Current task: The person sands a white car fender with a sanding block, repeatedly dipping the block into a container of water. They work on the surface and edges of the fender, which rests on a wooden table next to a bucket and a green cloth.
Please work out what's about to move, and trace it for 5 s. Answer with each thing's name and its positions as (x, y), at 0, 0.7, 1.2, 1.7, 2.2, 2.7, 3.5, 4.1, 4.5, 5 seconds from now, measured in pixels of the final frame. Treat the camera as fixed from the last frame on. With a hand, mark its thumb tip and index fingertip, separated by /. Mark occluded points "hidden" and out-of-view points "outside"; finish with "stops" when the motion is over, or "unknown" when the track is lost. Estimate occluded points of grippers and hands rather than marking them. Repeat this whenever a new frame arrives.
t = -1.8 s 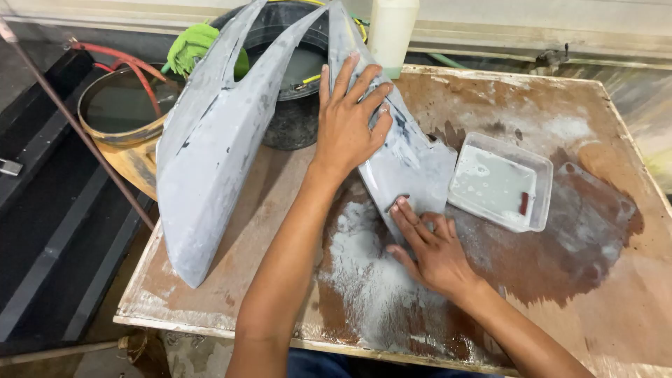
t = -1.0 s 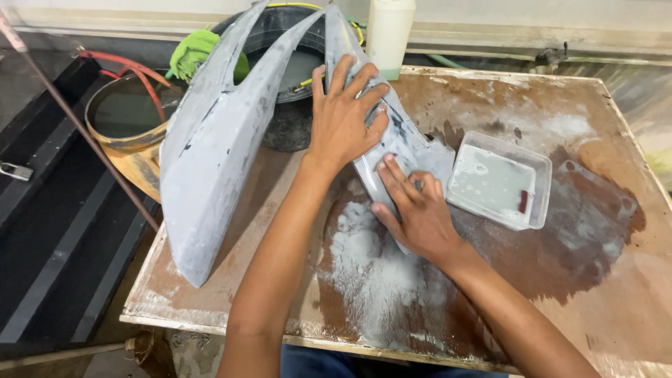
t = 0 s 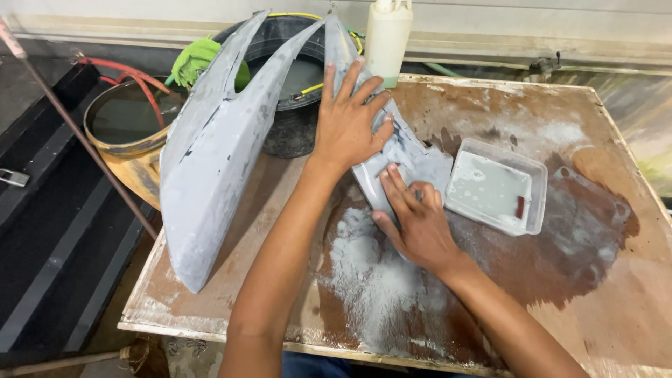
small dark sanding block: (388, 170) (401, 211) (401, 210) (401, 211) (395, 209) (399, 204) (390, 178) (387, 187) (381, 180) (383, 180)
right hand: (375, 216)/(385, 175) (391, 259)/(399, 218) (390, 260)/(399, 218) (391, 262)/(400, 218) (387, 263)/(390, 218) (388, 261)/(392, 213) (371, 235)/(382, 184) (375, 244)/(382, 195) (366, 230)/(375, 184) (367, 228)/(376, 184)

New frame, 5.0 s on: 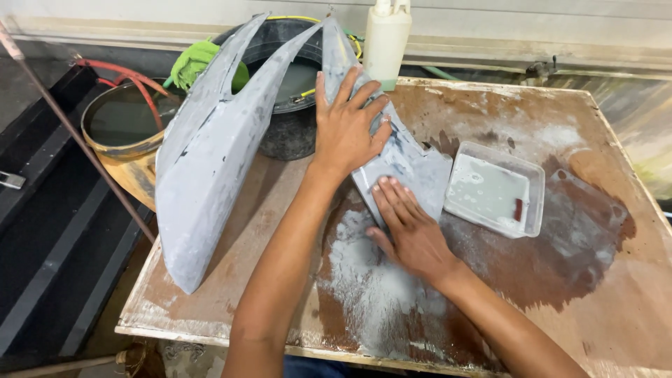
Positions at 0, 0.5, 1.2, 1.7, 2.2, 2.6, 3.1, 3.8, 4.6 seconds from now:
small dark sanding block: (383, 182) (385, 182) (386, 191) (381, 184) (382, 172) (387, 170) (396, 199) (389, 166) (402, 208)
right hand: (368, 230)/(376, 186) (369, 229)/(378, 186) (372, 238)/(380, 196) (368, 231)/(376, 188) (366, 220)/(377, 177) (370, 221)/(382, 177) (380, 246)/(389, 201) (370, 212)/(384, 171) (389, 259)/(397, 211)

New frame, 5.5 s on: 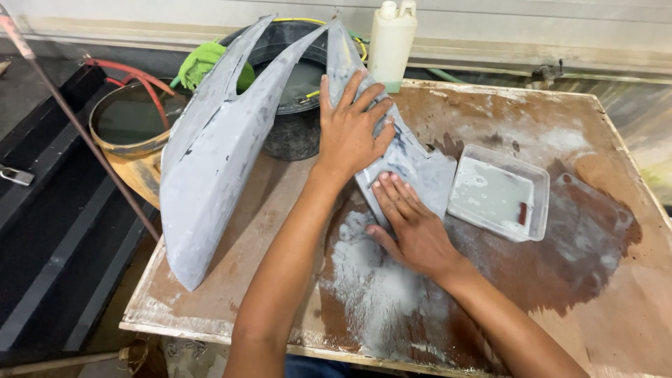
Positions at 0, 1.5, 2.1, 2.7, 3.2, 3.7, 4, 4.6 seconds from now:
small dark sanding block: (383, 178) (395, 198) (390, 185) (385, 177) (399, 194) (402, 208) (400, 212) (402, 225)
right hand: (369, 228)/(378, 182) (377, 243)/(389, 199) (371, 230)/(383, 187) (369, 226)/(381, 180) (382, 239)/(392, 192) (385, 256)/(396, 211) (386, 255)/(394, 213) (388, 266)/(397, 223)

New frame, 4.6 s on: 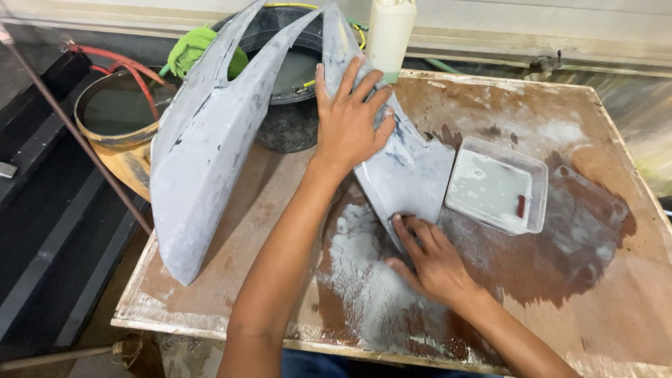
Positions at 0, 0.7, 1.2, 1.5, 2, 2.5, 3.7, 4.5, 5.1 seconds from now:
small dark sanding block: (401, 218) (393, 194) (394, 194) (403, 221) (403, 216) (398, 212) (464, 183) (427, 169) (390, 196)
right hand: (387, 260)/(396, 216) (377, 236)/(388, 192) (377, 236)/(388, 193) (394, 263)/(401, 221) (390, 259)/(399, 216) (385, 254)/(394, 212) (469, 189)/(463, 181) (433, 183)/(419, 165) (384, 221)/(383, 194)

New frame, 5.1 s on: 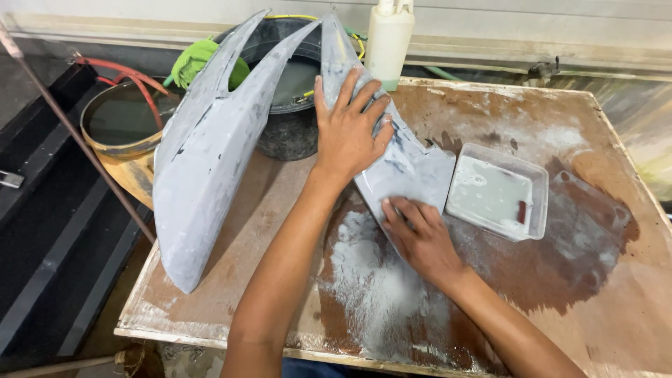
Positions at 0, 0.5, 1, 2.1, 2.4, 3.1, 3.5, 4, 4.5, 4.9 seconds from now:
right hand: (386, 227)/(384, 201) (379, 223)/(378, 198) (384, 221)/(377, 196) (386, 221)/(379, 196) (379, 215)/(373, 192) (394, 236)/(386, 211) (394, 236)/(384, 211) (395, 234)/(384, 207) (388, 221)/(380, 198) (393, 229)/(384, 205)

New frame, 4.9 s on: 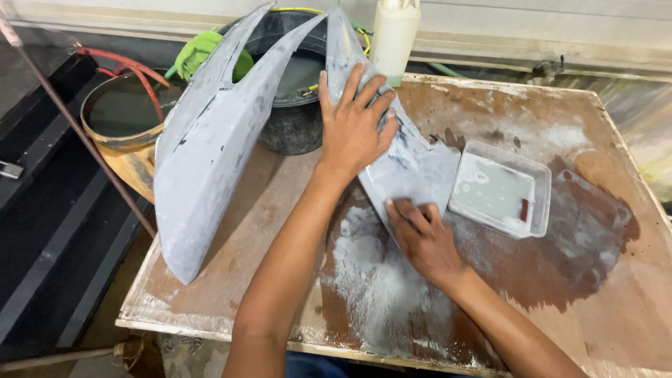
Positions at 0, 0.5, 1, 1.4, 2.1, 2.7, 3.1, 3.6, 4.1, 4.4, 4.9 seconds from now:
small dark sanding block: (397, 203) (391, 190) (394, 188) (404, 202) (401, 186) (419, 176) (417, 176) (402, 199) (411, 183) (417, 179) (401, 204)
left hand: (395, 114)/(392, 94) (396, 117)/(392, 96) (396, 116)/(394, 95) (397, 116)/(394, 94) (394, 116)/(392, 95) (394, 122)/(391, 93) (393, 126)/(397, 99) (393, 127)/(397, 99) (393, 128)/(396, 99) (393, 128)/(395, 99) (402, 119)/(393, 97)
right hand: (396, 226)/(388, 202) (387, 213)/(379, 190) (389, 213)/(383, 188) (398, 223)/(394, 200) (396, 223)/(392, 194) (412, 198)/(408, 180) (412, 195)/(407, 179) (398, 221)/(391, 205) (410, 201)/(405, 184) (414, 196)/(409, 177) (402, 231)/(394, 207)

